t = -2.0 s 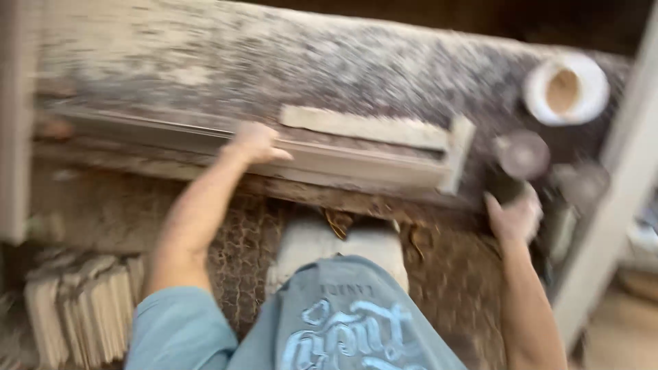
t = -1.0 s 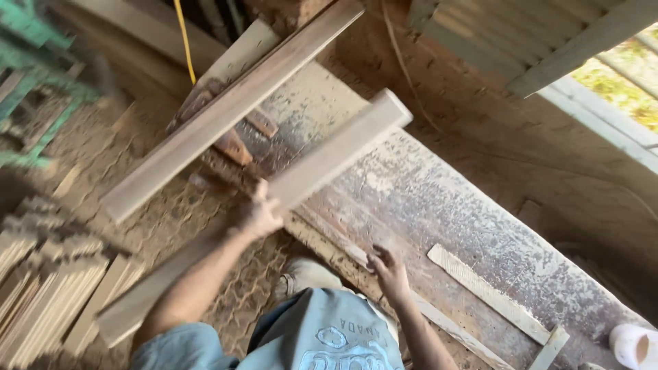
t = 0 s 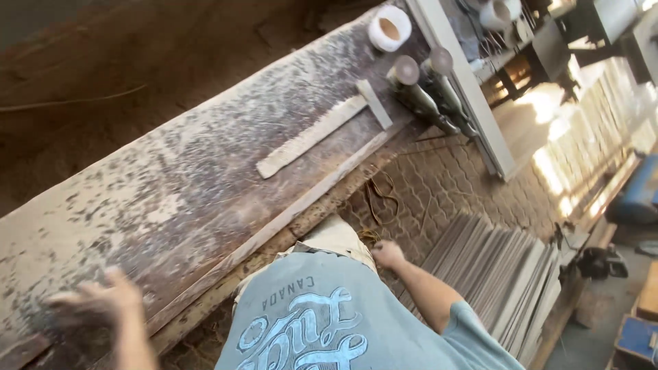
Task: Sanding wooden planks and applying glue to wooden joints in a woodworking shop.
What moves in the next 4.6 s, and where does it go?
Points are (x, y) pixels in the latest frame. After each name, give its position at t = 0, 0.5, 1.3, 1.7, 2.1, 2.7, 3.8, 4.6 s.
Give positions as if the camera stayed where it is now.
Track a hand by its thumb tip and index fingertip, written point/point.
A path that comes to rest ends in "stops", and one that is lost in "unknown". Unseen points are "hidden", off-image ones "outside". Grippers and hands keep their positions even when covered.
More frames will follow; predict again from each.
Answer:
long pale wooden plank: (455, 72) (455, 72) (482, 43) (310, 130) (256, 226) (242, 216) (249, 218) (249, 218)
olive-green disc sander with yellow pad: (419, 98) (419, 98) (419, 98) (419, 98) (419, 98) (419, 98) (419, 98) (366, 153)
left hand: (106, 273)/(68, 290) (275, 199)/(261, 215) (328, 196)/(321, 208) (302, 166)/(294, 158) (204, 273)/(205, 274) (247, 245)/(242, 259) (327, 234)/(313, 238) (400, 200)/(388, 193)
right hand: (376, 251)/(377, 248) (470, 118)/(477, 111) (497, 95)/(516, 70) (412, 147)/(403, 127) (319, 192)/(305, 178) (331, 169)/(321, 162) (397, 123)/(409, 100) (370, 159)/(368, 159)

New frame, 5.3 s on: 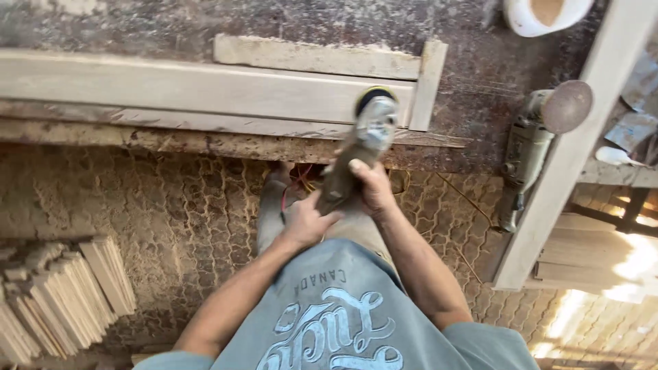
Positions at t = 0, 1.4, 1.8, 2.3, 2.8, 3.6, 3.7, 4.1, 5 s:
olive-green disc sander with yellow pad: (355, 154) (75, 113) outside (316, 139) (193, 128) (160, 144) (157, 137) outside (319, 135)
left hand: (343, 216)/(331, 199) (71, 168)/(98, 185) outside/(4, 191) (274, 186)/(268, 201) (149, 186)/(167, 196) (104, 196)/(121, 214) (98, 196)/(114, 209) outside/(33, 210) (264, 188)/(271, 189)
right hand: (349, 158)/(348, 146) (23, 143)/(36, 126) outside (280, 155)/(278, 153) (134, 147)/(136, 144) (99, 167)/(112, 153) (103, 167)/(115, 156) outside (269, 147)/(265, 152)

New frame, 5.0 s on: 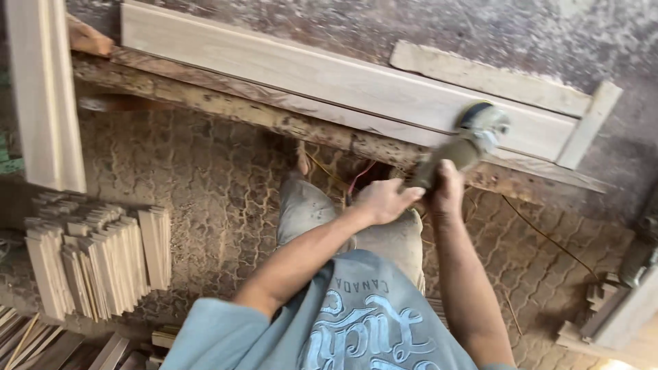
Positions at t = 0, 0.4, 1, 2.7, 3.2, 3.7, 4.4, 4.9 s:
long pale wooden plank: (350, 82) (350, 82) (350, 82) (128, 88) outside hidden hidden hidden
long pale wooden plank: (632, 310) (632, 310) (632, 310) (632, 310) (632, 310) (632, 310) outside outside
olive-green disc sander with yellow pad: (454, 152) (172, 95) (389, 130) hidden (635, 155) stops
left hand: (420, 194)/(407, 196) (200, 159)/(203, 171) (297, 176)/(307, 163) (207, 113)/(185, 100) outside outside (433, 152)/(419, 127) (510, 156)/(496, 142)
right hand: (436, 156)/(427, 160) (143, 120)/(165, 106) (353, 120)/(357, 132) unknown

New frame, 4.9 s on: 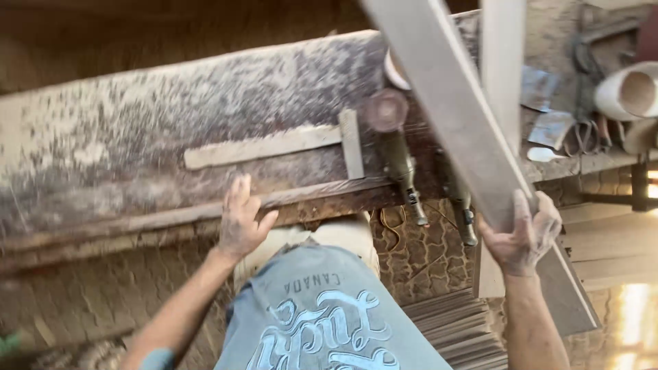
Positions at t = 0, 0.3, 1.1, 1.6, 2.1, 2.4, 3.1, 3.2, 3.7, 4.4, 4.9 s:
long pale wooden plank: (468, 134) (190, 214) (156, 198) (149, 196) (170, 196) stops
olive-green disc sander with yellow pad: (397, 152) (397, 152) (397, 152) (397, 152) (393, 144) (285, 192) (282, 210) (304, 206) (206, 220) (176, 222) outside
left hand: (273, 213)/(261, 207) (149, 211)/(144, 200) (117, 224)/(107, 210) (147, 229)/(133, 218) (267, 266)/(262, 270) (284, 263)/(278, 235) (290, 267)/(277, 257) (291, 256)/(283, 260) (219, 267)/(240, 287) (163, 268)/(176, 271) (1, 303)/(32, 304)
right hand: (484, 207)/(515, 190) (304, 240)/(286, 212) (250, 198)/(239, 182) (274, 186)/(275, 172) (377, 150)/(401, 131) (274, 201)/(276, 200) (263, 222)/(266, 216) (300, 213)/(300, 210) (194, 244)/(207, 227) (168, 236)/(174, 227) outside

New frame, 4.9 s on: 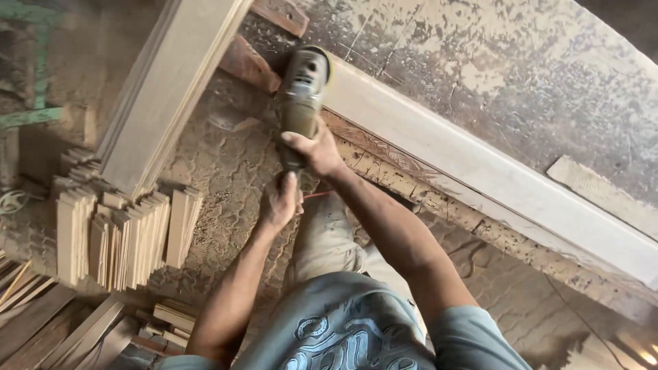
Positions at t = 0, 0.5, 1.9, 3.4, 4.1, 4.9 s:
long pale wooden plank: (483, 170) (483, 170) (518, 172) (470, 165) (504, 187) (489, 180)
olive-green disc sander with yellow pad: (299, 111) (317, 117) outside (449, 204) (597, 281) (390, 189)
left hand: (290, 173)/(300, 187) (306, 182)/(310, 194) (449, 358)/(431, 322) (430, 218)/(408, 185) (554, 281)/(561, 249) (378, 201)/(349, 166)
right hand: (274, 140)/(285, 119) (298, 146)/(310, 131) outside (578, 265)/(608, 257) (635, 283)/outside (634, 271)/(646, 275)

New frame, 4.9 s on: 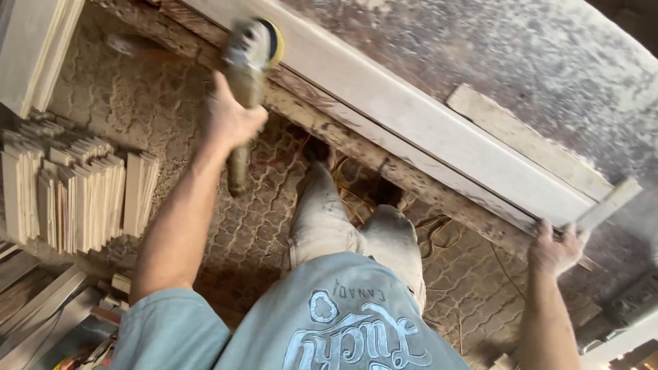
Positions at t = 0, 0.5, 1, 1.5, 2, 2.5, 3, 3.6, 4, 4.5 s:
long pale wooden plank: (386, 108) (395, 114) (410, 126) (386, 108) (392, 105) (397, 107) (395, 116) (392, 106) stops
olive-green disc sander with yellow pad: (245, 87) (507, 230) (382, 161) (167, 48) (190, 44) (380, 164) (193, 42) (461, 194) (494, 222) (243, 83)
left hand: (252, 114)/(222, 74) (487, 249)/(492, 211) (373, 183)/(363, 148) (178, 69)/(151, 36) (205, 63)/(176, 30) (372, 182)/(366, 146) (205, 61)/(173, 28) (455, 219)/(443, 186) (477, 241)/(479, 209) (261, 107)/(238, 82)
right hand: (545, 221)/(557, 226) (584, 241)/(594, 235) (545, 215)/(586, 214) (538, 212)/(580, 218) (541, 215)/(576, 215) (539, 215)/(576, 216) (538, 217)/(561, 221) (545, 232)/(568, 228) (551, 238)/(581, 233) (418, 207)/(432, 193)

